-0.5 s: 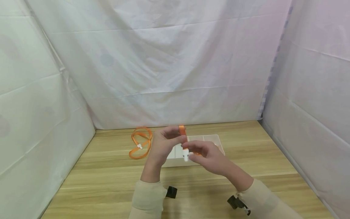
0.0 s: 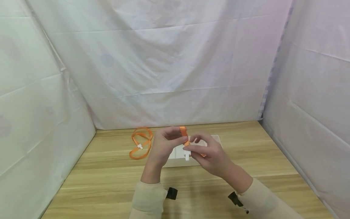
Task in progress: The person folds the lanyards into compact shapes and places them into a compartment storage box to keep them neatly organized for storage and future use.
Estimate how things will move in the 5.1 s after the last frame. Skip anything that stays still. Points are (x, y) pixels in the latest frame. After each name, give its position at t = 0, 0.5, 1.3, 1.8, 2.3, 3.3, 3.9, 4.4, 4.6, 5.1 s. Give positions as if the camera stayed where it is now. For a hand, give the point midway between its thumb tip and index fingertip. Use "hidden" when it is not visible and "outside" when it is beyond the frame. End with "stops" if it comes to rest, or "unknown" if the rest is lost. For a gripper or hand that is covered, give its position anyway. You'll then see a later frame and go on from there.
orange lanyard with white clip: (185, 141) (189, 137) (190, 137) (191, 137) (191, 140) (193, 139) stops
left hand: (188, 137) (191, 137) (189, 134) (193, 137) (191, 136) (195, 139) (195, 141) (195, 142) (195, 143) (193, 144)
right hand: (187, 151) (190, 145) (191, 141) (192, 141) (191, 140) (193, 140) (194, 141) (194, 144) (194, 143) (194, 140)

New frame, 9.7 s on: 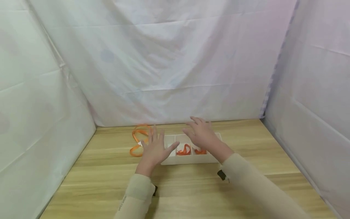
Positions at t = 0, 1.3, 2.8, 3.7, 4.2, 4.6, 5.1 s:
orange lanyard with white clip: (141, 140) (142, 140) (147, 156) (155, 166) (181, 169) stops
left hand: (170, 136) (142, 147) (154, 174) (168, 178) (157, 174) (143, 174) (136, 176)
right hand: (185, 128) (168, 163) (155, 174) (190, 174) (223, 167) (235, 165) (233, 168)

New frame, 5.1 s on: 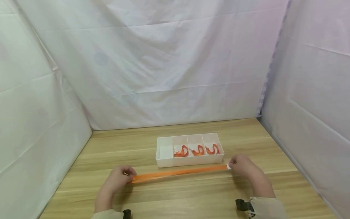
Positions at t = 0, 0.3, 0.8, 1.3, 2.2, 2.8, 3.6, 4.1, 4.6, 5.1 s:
orange lanyard with white clip: (179, 173) (179, 173) (180, 173) (161, 177) (188, 154) (194, 162) (193, 170) (193, 167) (195, 164) (195, 164)
left hand: (133, 179) (132, 180) (156, 169) (197, 162) (200, 160) (191, 148) (195, 148) (193, 148) (193, 151) (195, 151)
right hand: (232, 167) (230, 165) (212, 161) (191, 166) (189, 153) (192, 146) (190, 153) (188, 153) (194, 149) (194, 150)

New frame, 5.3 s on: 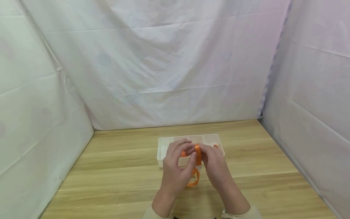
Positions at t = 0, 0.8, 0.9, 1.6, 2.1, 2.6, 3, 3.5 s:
orange lanyard with white clip: (197, 164) (198, 158) (199, 157) (200, 157) (203, 154) (204, 151) (204, 146) (204, 142)
left hand: (194, 151) (201, 157) (201, 157) (204, 160) (206, 161) stops
right hand: (195, 149) (196, 142) (196, 141) (196, 138) (196, 131) (198, 127) (200, 121) (200, 118)

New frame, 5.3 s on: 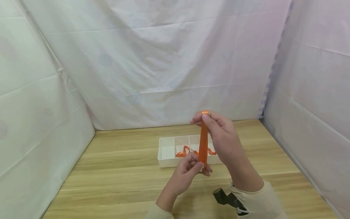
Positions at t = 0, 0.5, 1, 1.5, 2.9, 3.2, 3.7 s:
left hand: (204, 166) (203, 164) (204, 164) (203, 167) (206, 165) (208, 163) (204, 150)

